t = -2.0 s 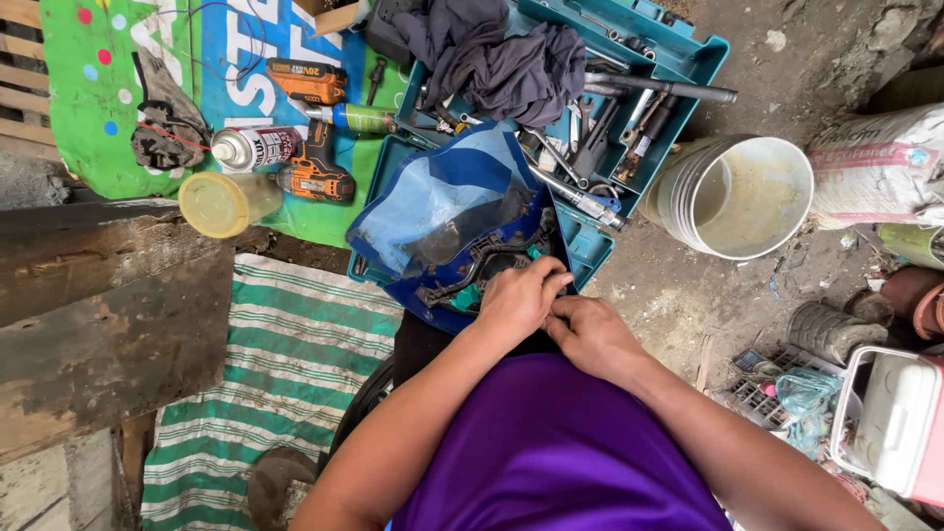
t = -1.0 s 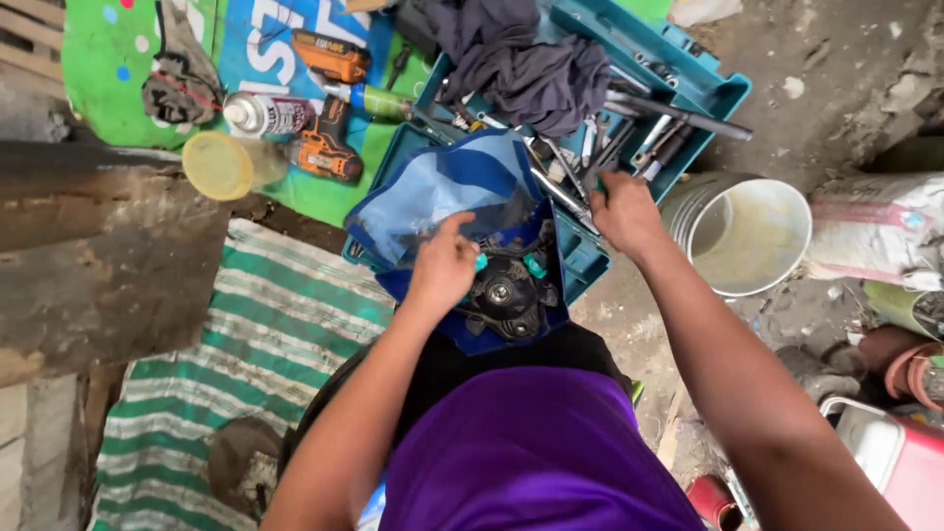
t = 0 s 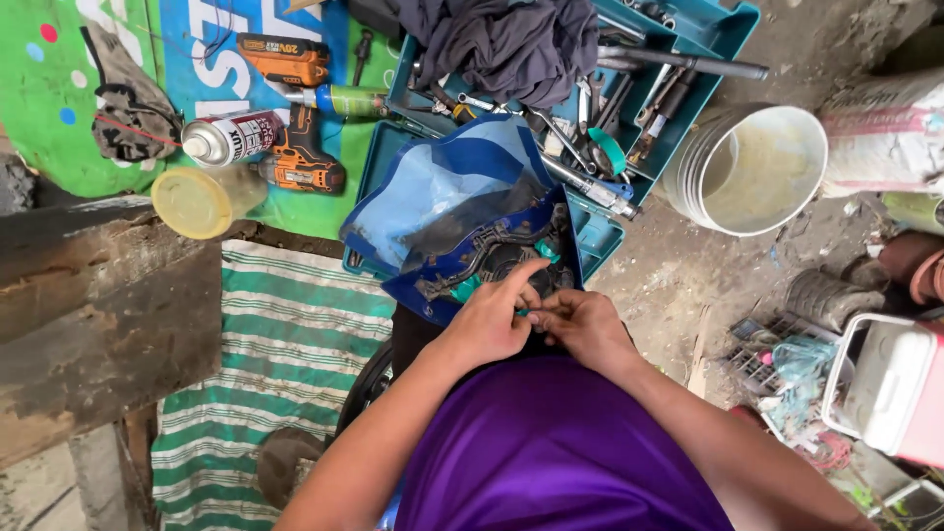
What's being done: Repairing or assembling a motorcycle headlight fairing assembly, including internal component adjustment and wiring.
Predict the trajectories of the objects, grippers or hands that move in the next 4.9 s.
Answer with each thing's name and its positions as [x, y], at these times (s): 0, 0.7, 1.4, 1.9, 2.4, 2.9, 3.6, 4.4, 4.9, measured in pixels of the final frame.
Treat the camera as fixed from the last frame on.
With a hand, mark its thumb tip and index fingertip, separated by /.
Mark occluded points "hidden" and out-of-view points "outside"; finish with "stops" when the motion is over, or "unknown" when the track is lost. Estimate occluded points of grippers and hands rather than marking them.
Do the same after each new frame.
blue motorcycle headlight fairing: [466, 224] [466, 224] [466, 218] [464, 216] [465, 211] [472, 210] [483, 207] [488, 206] [489, 215]
strip of teal tape: [527, 314] [534, 302] [550, 259] [554, 257] [554, 254] [556, 257] [559, 263] [564, 258] [557, 264]
left hand: [520, 321]/[549, 261] [529, 318]/[542, 237] [533, 257]/[538, 236] [544, 251]/[543, 225] [545, 246]/[544, 216] [549, 248]/[548, 218] [552, 245]/[548, 219] [556, 280]/[557, 280] [550, 284]/[554, 272]
right hand: [537, 318]/[536, 313] [542, 301]/[547, 310] [537, 310]/[555, 278] [532, 300]/[558, 271] [531, 293]/[559, 266] [534, 292]/[558, 269] [542, 290]/[560, 274] [553, 285]/[557, 266] [550, 304]/[548, 293]

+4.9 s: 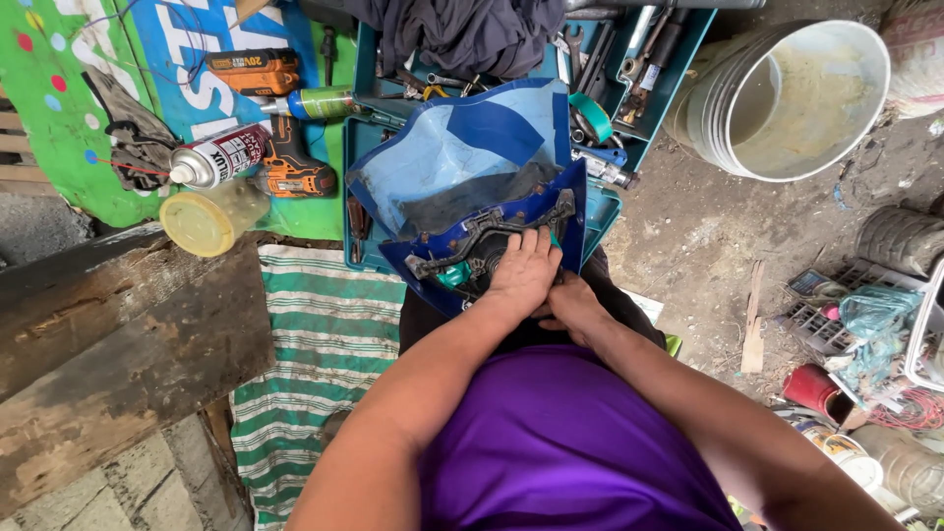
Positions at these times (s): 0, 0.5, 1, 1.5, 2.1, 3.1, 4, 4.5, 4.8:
blue motorcycle headlight fairing: [475, 198] [468, 193] [452, 202] [450, 201] [446, 200] [446, 207] stops
strip of teal tape: [553, 240] [549, 232] [545, 235] [541, 229] [541, 225] [540, 232] [536, 227] [527, 218] [529, 213]
left hand: [547, 263]/[551, 250] [529, 266]/[550, 232] [533, 272]/[547, 222] [545, 266]/[536, 221] [541, 249]/[533, 214] [546, 230]/[535, 227] [542, 229]/[530, 224] [538, 225]/[514, 201] [539, 218]/[520, 200]
right hand: [546, 284]/[548, 272] [585, 271]/[599, 240] [578, 258]/[575, 221] [576, 252]/[573, 217] [575, 246]/[570, 213] [577, 246]/[569, 215] [575, 261]/[567, 215] stops

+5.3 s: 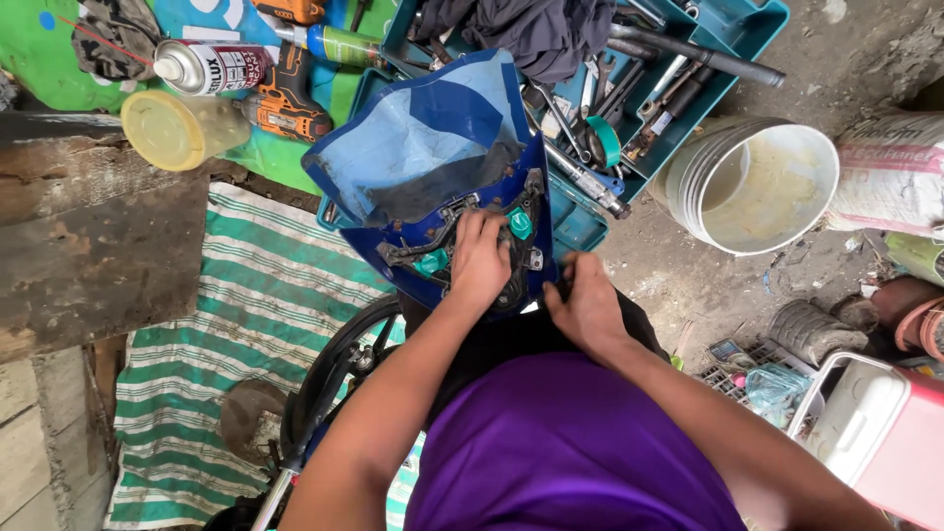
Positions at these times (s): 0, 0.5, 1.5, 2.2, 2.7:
blue motorcycle headlight fairing: [438, 181] [446, 181] [450, 179] stops
left hand: [508, 241]/[508, 217] [520, 257]/[522, 229] [505, 243]/[504, 206] [514, 217]/[513, 209] [509, 218]/[511, 210]
right hand: [548, 289]/[560, 258] [516, 294]/[533, 239] [509, 282]/[520, 224] [511, 283]/[526, 223] [512, 289]/[524, 221]

